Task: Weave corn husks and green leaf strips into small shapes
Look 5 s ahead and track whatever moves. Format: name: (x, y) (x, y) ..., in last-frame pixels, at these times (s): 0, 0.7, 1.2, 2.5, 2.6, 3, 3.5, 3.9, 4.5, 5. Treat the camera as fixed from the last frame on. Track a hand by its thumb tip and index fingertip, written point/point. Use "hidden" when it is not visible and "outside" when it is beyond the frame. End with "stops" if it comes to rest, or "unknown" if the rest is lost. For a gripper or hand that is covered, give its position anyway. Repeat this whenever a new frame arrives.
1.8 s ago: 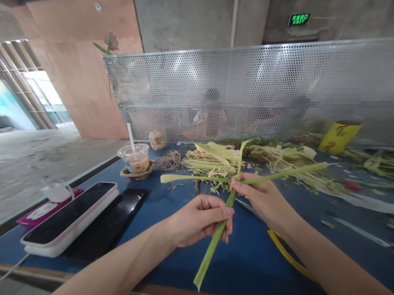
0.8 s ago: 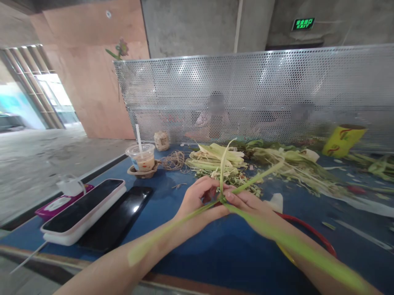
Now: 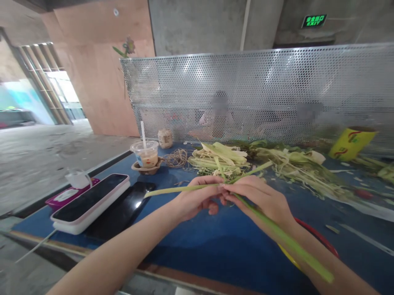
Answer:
woven green leaf strips: (224, 188) (219, 184) (223, 185) (223, 188) (224, 186) (227, 192) (229, 189) (224, 188) (230, 190) (234, 210)
left hand: (227, 190)/(225, 190) (223, 185)/(223, 187) (224, 190)/(224, 183) (218, 190)/(220, 190) (222, 192)/(222, 191) (226, 199)/(228, 199) (229, 191)/(229, 201) (231, 193)/(228, 204) (228, 189)/(224, 206) (231, 204)/(226, 221)
right hand: (229, 198)/(219, 192) (228, 196)/(222, 193) (230, 189)/(227, 190) (234, 201)/(222, 199) (232, 198)/(225, 196) (226, 191)/(234, 198) (229, 186)/(234, 181) (231, 191)/(224, 187) (236, 178)/(228, 170) (231, 177)/(204, 177)

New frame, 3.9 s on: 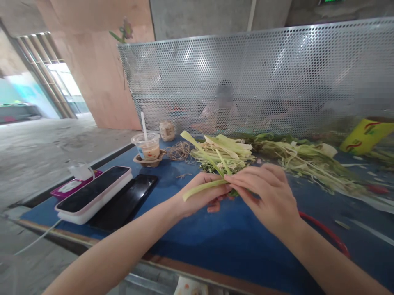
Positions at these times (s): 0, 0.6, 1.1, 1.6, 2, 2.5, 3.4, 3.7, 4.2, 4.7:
woven green leaf strips: (228, 181) (235, 184) (239, 205) (232, 196) (232, 195) (231, 196) (221, 178) (215, 174) (224, 177) (213, 166)
left hand: (235, 187)/(232, 198) (232, 183)/(228, 200) (236, 199)/(229, 215) (228, 192)/(224, 207) (231, 195)/(220, 207) (226, 195)/(220, 206) (218, 177)/(214, 191) (211, 172)/(209, 181) (230, 180)/(220, 187) (210, 161)/(213, 172)
right hand: (236, 185)/(229, 181) (241, 171)/(232, 163) (237, 170)/(208, 170) (249, 202)/(224, 195) (243, 204)/(232, 208) (236, 200)/(220, 196) (224, 199)/(235, 211) (232, 205)/(244, 223) (234, 213)/(242, 229) (237, 222)/(249, 238)

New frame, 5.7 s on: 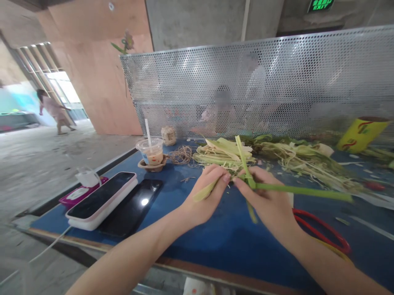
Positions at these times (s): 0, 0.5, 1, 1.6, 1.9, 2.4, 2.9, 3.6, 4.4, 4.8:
woven green leaf strips: (245, 179) (255, 179) (241, 189) (241, 187) (237, 186) (238, 184) (237, 179) (249, 179) (239, 186) (230, 179)
left hand: (227, 176)/(225, 189) (185, 204)/(211, 189) (225, 174)/(216, 194) (213, 162)/(211, 183) (244, 194)/(232, 181) (246, 195)/(243, 187) (239, 188)/(239, 184) (245, 192)/(240, 182) (231, 178)/(235, 196) (219, 165)/(227, 179)
right hand: (232, 180)/(235, 183) (249, 179)/(245, 183) (234, 189)/(237, 201) (244, 177)/(228, 184) (242, 179)/(226, 167) (243, 178)/(234, 176) (250, 174)/(239, 172) (243, 180)/(240, 180) (234, 188)/(231, 195) (238, 186)/(233, 185)

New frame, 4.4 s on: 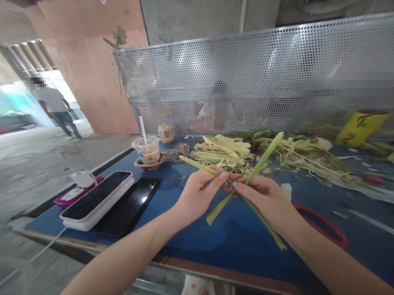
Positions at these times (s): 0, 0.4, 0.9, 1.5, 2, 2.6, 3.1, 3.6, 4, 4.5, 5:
woven green leaf strips: (235, 184) (225, 176) (229, 182) (231, 182) (233, 185) (233, 179) (241, 183) (237, 180) (232, 179) stops
left hand: (226, 175)/(231, 193) (214, 163)/(223, 176) (232, 188)/(231, 185) (236, 190)/(237, 184) (235, 189)/(238, 196) (233, 190)/(231, 164) (236, 194)/(229, 165) (234, 192)/(236, 171) (237, 191)/(235, 186) (235, 185)/(234, 194) (225, 170)/(228, 162)
right hand: (230, 185)/(226, 192) (234, 184)/(229, 182) (230, 191)/(233, 199) (232, 192)/(235, 203) (242, 194)/(248, 207) (240, 188)/(238, 186) (229, 188)/(229, 188) (235, 184)/(234, 174) (233, 185)/(235, 174) (241, 190)/(233, 170) (226, 185)/(221, 179)

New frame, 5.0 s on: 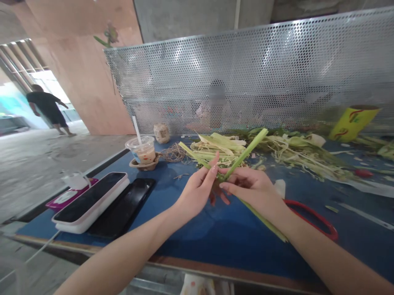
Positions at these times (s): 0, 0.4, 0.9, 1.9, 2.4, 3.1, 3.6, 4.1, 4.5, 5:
woven green leaf strips: (223, 178) (225, 177) (224, 175) (219, 175) (217, 168) (219, 174) (221, 177) (223, 181) (225, 183) (224, 180)
left hand: (218, 168)/(222, 160) (218, 171)/(216, 155) (223, 173)/(231, 180) (223, 176)/(230, 172) (217, 171)/(226, 167) (221, 183)/(221, 170) (224, 186)/(225, 178) (225, 193)/(227, 189) (228, 194)/(230, 196) (232, 192)/(230, 198)
right hand: (219, 184)/(214, 177) (217, 181)/(218, 188) (228, 170)/(223, 170) (241, 174)/(233, 170) (229, 187)/(221, 188) (227, 181)/(224, 179) (227, 180)/(233, 181) (226, 188)/(225, 186) (224, 183)/(224, 175) (230, 179)/(228, 176)

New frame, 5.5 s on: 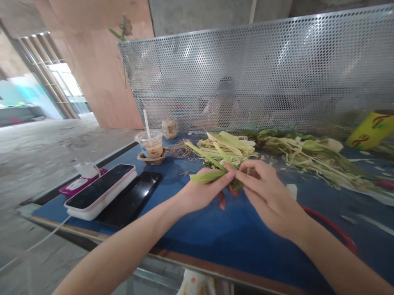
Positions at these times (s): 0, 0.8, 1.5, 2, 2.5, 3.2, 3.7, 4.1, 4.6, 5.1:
woven green leaf strips: (233, 178) (237, 190) (239, 194) (239, 193) (238, 191) (237, 181) (228, 172) (236, 175) (247, 177) (252, 174)
left hand: (237, 179)/(240, 190) (242, 191)/(241, 206) (238, 190)/(231, 200) (237, 189)/(231, 200) (235, 186)/(241, 191) (232, 181)/(227, 191) (228, 172)/(229, 183) (230, 171)/(229, 182) (231, 196)/(240, 186) (239, 200)/(226, 176)
right hand: (245, 185)/(224, 169) (244, 185)/(227, 189) (253, 190)/(233, 189) (252, 207)/(232, 197) (247, 204)/(232, 197) (241, 204)/(223, 194) (236, 196)/(222, 176) (236, 190)/(240, 169) (237, 187)/(236, 170) (242, 181)/(243, 173)

